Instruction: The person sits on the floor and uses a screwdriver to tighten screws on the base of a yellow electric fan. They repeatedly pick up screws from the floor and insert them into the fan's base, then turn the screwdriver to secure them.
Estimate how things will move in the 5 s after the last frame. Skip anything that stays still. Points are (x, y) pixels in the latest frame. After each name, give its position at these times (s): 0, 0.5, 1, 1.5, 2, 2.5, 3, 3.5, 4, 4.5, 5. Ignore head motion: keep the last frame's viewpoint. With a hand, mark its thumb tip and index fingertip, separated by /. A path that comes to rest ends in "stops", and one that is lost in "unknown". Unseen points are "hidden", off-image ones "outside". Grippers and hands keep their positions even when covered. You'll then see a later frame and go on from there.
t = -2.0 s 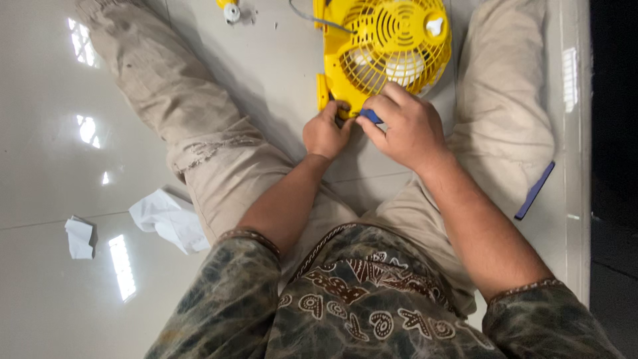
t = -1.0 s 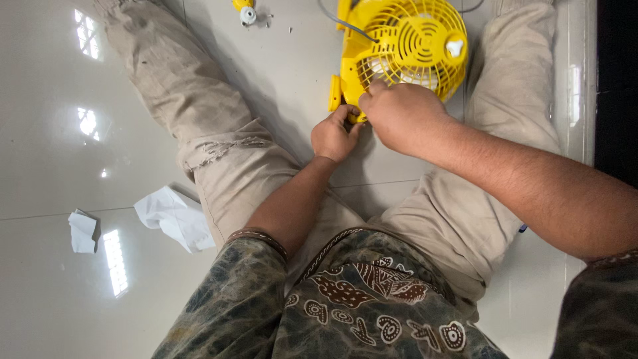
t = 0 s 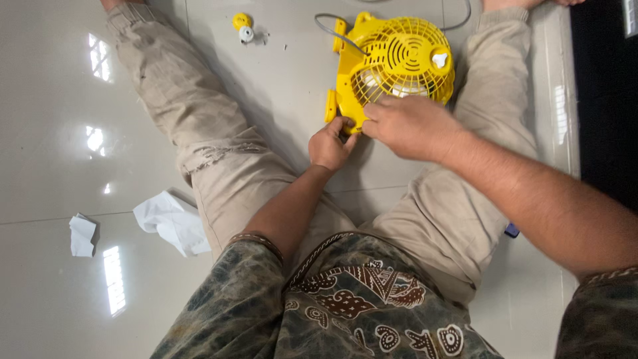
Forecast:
yellow electric fan: (392, 73) (395, 74) (398, 78) (392, 75) (394, 75) (403, 80) (390, 82) (388, 95) (385, 80) (389, 64) (391, 58)
blue-handled screwdriver: (359, 130) (369, 130) (380, 131) (367, 134) (360, 132) (541, 99) (443, 111) (445, 109) (447, 106) (391, 129) (377, 119)
left hand: (357, 137)/(348, 126) (358, 139)/(349, 130) (359, 140)/(351, 130) (357, 140)/(349, 131) (357, 138)/(348, 133) (346, 123)/(339, 111) (328, 115)/(319, 98) (349, 154)/(329, 137) (364, 157)/(350, 123) (362, 146)/(348, 111) (363, 144)/(347, 107)
right hand: (382, 133)/(378, 132) (381, 141)/(380, 140) (388, 137)/(388, 123) (375, 140)/(381, 130) (376, 141)/(378, 134) (516, 104)/(529, 90) (444, 117)/(434, 120) (443, 115)/(440, 108) (440, 118)/(441, 103) (383, 132)/(388, 117) (366, 122)/(370, 107)

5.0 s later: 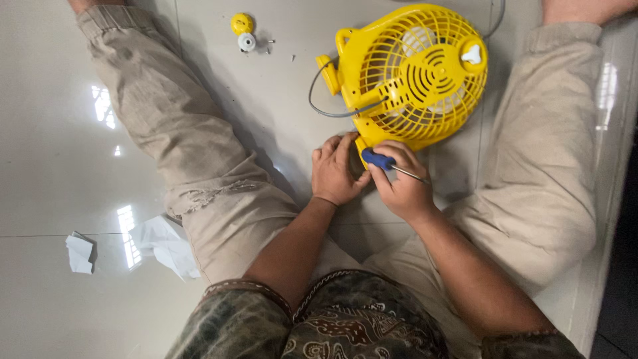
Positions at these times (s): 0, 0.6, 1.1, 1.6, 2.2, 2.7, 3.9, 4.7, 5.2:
yellow electric fan: (411, 78) (413, 78) (412, 82) (413, 86) (412, 82) (413, 89) stops
blue-handled screwdriver: (384, 162) (382, 158) (460, 165) (385, 172) (378, 175) (373, 178) (398, 201) (393, 207) (406, 209)
left hand: (369, 172)/(354, 132) (369, 172)/(356, 133) (370, 173)/(355, 131) (370, 176)/(356, 138) (349, 162)/(357, 137) (353, 150)/(358, 145) (260, 53)/(255, 53) (376, 191)/(379, 193) (387, 200)/(388, 203)
right hand: (371, 163)/(377, 147) (369, 158)/(375, 141) (441, 174)/(444, 162) (368, 170)/(383, 164) (366, 176)/(379, 160) (371, 178)/(381, 171) (386, 206)/(393, 198) (386, 211)/(394, 203) (397, 210)/(403, 205)

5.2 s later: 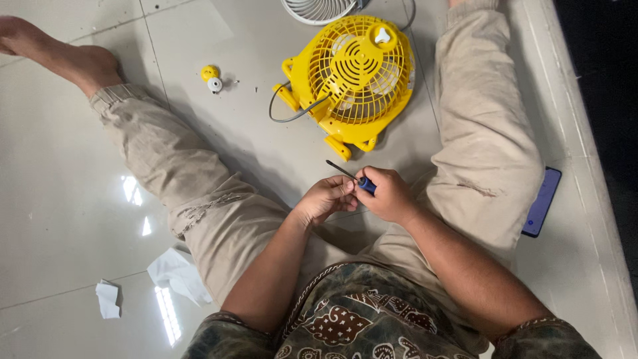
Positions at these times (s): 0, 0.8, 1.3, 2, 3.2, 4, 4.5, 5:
blue-handled screwdriver: (363, 182) (366, 171) (360, 165) (373, 161) hidden hidden hidden (338, 183)
small metal screw: (355, 182) (353, 171) (351, 164) hidden hidden hidden hidden hidden
left hand: (351, 183)/(355, 186) (349, 180)/(342, 167) (350, 170)/(321, 145) (353, 174)/(321, 149) (358, 174)/(326, 150) stops
right hand: (355, 185)/(360, 179) (357, 174)/(364, 169) (351, 166)/(355, 162) (366, 168)/(369, 151) (357, 179)/(359, 174) (352, 186)/(344, 179) (345, 189)/(343, 172) (341, 191)/(346, 164)

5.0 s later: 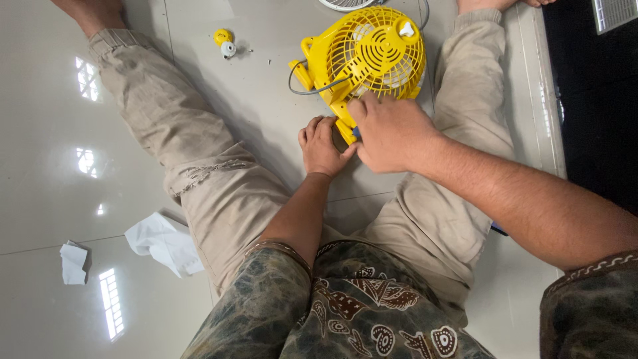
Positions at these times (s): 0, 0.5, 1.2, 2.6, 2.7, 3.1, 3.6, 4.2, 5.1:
yellow electric fan: (365, 65) (364, 65) (365, 62) (364, 61) (365, 62) (366, 62) (367, 63) (367, 62) (351, 71)
blue-handled screwdriver: (356, 133) (356, 130) hidden hidden (357, 131) (355, 131) hidden hidden (351, 109)
left hand: (356, 144)/(334, 117) (355, 145)/(334, 118) (354, 147)/(335, 119) (357, 145)/(334, 117) (357, 144)/(333, 116) (356, 144)/(334, 116) (356, 143)/(335, 115) (357, 144)/(336, 116) (357, 121)/(349, 111)
right hand: (358, 141)/(367, 117) (354, 142)/(372, 121) (353, 139)/(363, 125) (355, 137)/(365, 117) (357, 137)/(356, 116) (357, 140)/(359, 120) (360, 139)/(358, 121) (365, 134)/(363, 126) (335, 103)/(337, 99)

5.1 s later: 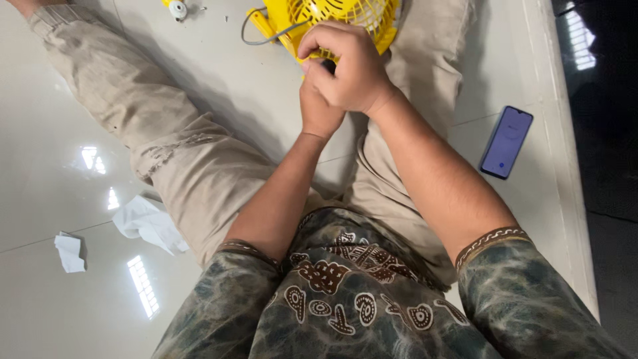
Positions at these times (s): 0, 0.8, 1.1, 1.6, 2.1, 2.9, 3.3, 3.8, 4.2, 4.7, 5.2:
yellow electric fan: (334, 15) outside outside outside outside outside outside outside outside outside outside
blue-handled screwdriver: (328, 66) (336, 31) (359, 33) (431, 19) (422, 2) outside outside (273, 10) (273, 9) (286, 7) (285, 5)
left hand: (346, 77)/(335, 66) (353, 61)/(345, 50) (341, 84)/(330, 50) (363, 80)/(349, 58) (253, 60)/(252, 56) (256, 23)/(266, 28) (271, 37)/(272, 29) (276, 37)/(276, 28) stops
right hand: (307, 60)/(309, 55) (309, 22)/(315, 28) (328, 30)/(341, 19) (459, 24)/(449, 3) (417, 7)/outside outside outside (292, 7)/(289, 1) (293, 7)/(289, 2) (300, 13)/outside (298, 10)/outside

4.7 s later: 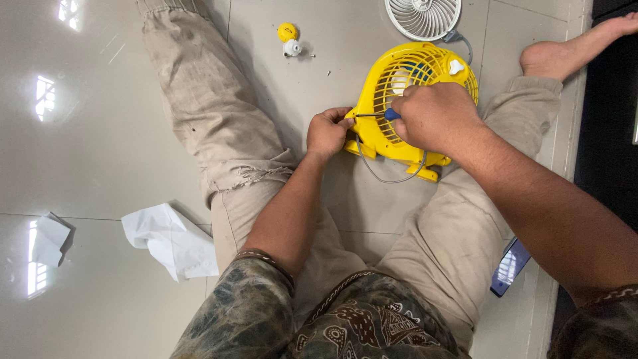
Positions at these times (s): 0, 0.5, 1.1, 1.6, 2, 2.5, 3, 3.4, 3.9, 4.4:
blue-handled screwdriver: (389, 115) (388, 113) (374, 116) (362, 119) (517, 150) (453, 166) (432, 186) (393, 198) (398, 192) (439, 179)
left hand: (350, 119)/(352, 111) (351, 120)/(352, 112) (350, 122)/(352, 116) (347, 123)/(347, 115) (326, 85)/(326, 74) (337, 68)/(332, 66) (371, 206)/(371, 194) (373, 201)/(375, 179) (376, 188)/(373, 173) (365, 150)/(362, 160)
right hand: (399, 125)/(401, 112) (399, 122)/(400, 110) (379, 121)/(377, 116) (384, 119)/(381, 114) (511, 149)/(504, 142) (448, 168)/(442, 165) (416, 185)/(417, 183) (379, 206)/(381, 203) (386, 198)/(388, 195) (423, 172)/(426, 171)

